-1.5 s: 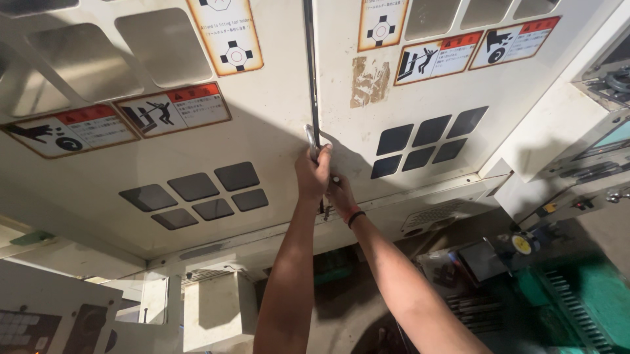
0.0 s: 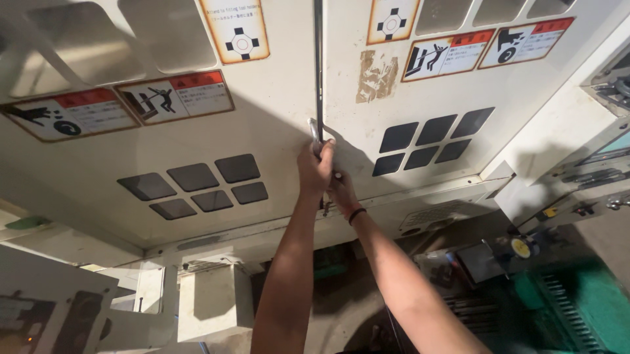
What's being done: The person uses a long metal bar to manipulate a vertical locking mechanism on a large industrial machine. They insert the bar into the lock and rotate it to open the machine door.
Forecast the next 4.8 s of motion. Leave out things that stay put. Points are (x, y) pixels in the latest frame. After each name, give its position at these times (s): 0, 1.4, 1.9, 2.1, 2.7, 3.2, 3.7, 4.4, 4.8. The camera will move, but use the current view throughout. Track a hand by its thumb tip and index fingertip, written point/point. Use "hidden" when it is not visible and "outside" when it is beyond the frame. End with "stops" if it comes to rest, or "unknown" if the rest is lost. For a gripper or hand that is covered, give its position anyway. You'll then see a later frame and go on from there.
right hand: (325, 174)/(322, 174) (327, 174)/(322, 177) (326, 175)/(322, 173) (325, 175)/(322, 175) (328, 173)/(324, 176) (325, 174)/(322, 172) (325, 175)/(319, 168) (325, 176)/(324, 161) (324, 176)/(323, 161)

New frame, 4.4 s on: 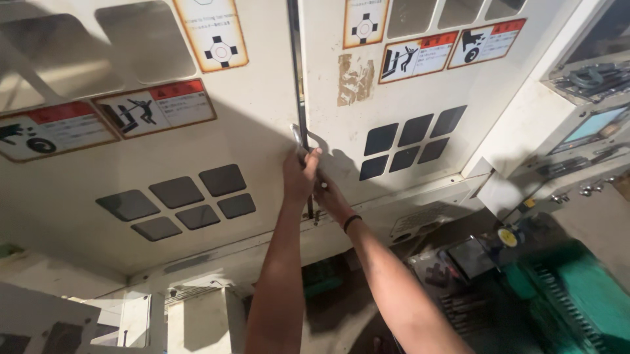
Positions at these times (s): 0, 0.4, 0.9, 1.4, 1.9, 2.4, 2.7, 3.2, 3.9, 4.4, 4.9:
cream sliding machine door with black edge seal: (160, 146) (160, 143) (162, 143) (160, 142) (160, 143) (159, 143) (159, 143) (159, 142) (158, 142) (160, 143) (120, 152)
left hand: (317, 150)/(311, 166) (319, 151)/(310, 165) (317, 153)/(312, 148) (316, 154)/(307, 137) (315, 154)/(308, 139) (316, 154)/(310, 137) (315, 155)/(311, 139) (315, 154)/(310, 138) (314, 155)/(309, 139) (318, 154)/(312, 139) (274, 165)/(271, 159)

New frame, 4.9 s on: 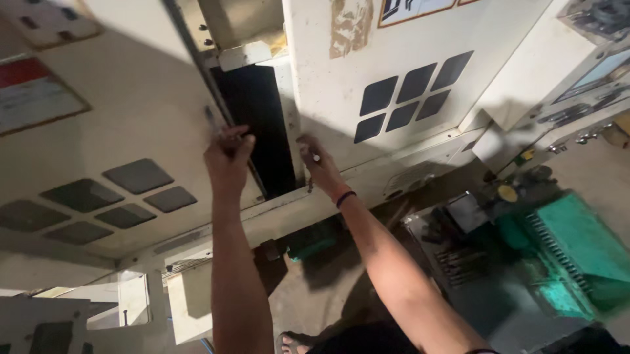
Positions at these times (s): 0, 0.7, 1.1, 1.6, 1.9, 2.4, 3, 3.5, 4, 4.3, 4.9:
cream sliding machine door with black edge seal: (49, 138) outside outside outside (32, 135) (74, 122) (80, 113) (69, 120) (73, 113) (72, 119) (72, 121)
cream sliding machine door with torn sticker: (415, 37) (407, 44) (405, 42) (416, 46) (415, 45) (407, 47) stops
left hand: (249, 139)/(245, 131) (120, 175)/(115, 175) (146, 170)/(142, 183) (206, 151)/(201, 163) (242, 142)/(236, 153) (270, 129)/(265, 142) stops
right hand: (301, 149)/(297, 140) (305, 153)/(302, 142) (306, 152)/(304, 143) (304, 154)/(304, 146) (303, 158)/(300, 154) (293, 161)/(292, 154) stops

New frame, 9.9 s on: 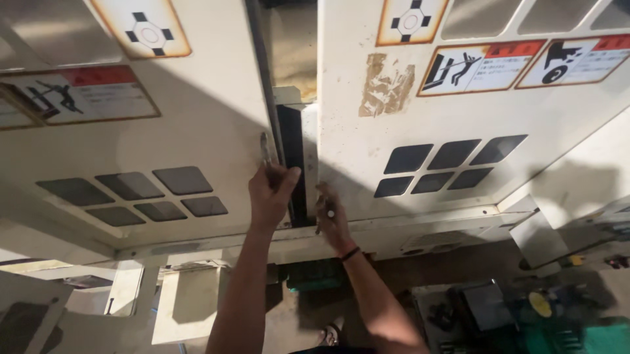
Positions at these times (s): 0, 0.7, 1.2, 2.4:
cream sliding machine door with black edge seal: (100, 138) (101, 136) (114, 137) (119, 138)
left hand: (296, 170)/(286, 176) (301, 175)/(292, 176) (303, 177)/(296, 177) (306, 182)/(297, 179)
right hand: (318, 204)/(319, 185) (322, 203)/(324, 186) (327, 201)/(331, 184) (332, 201)/(336, 184)

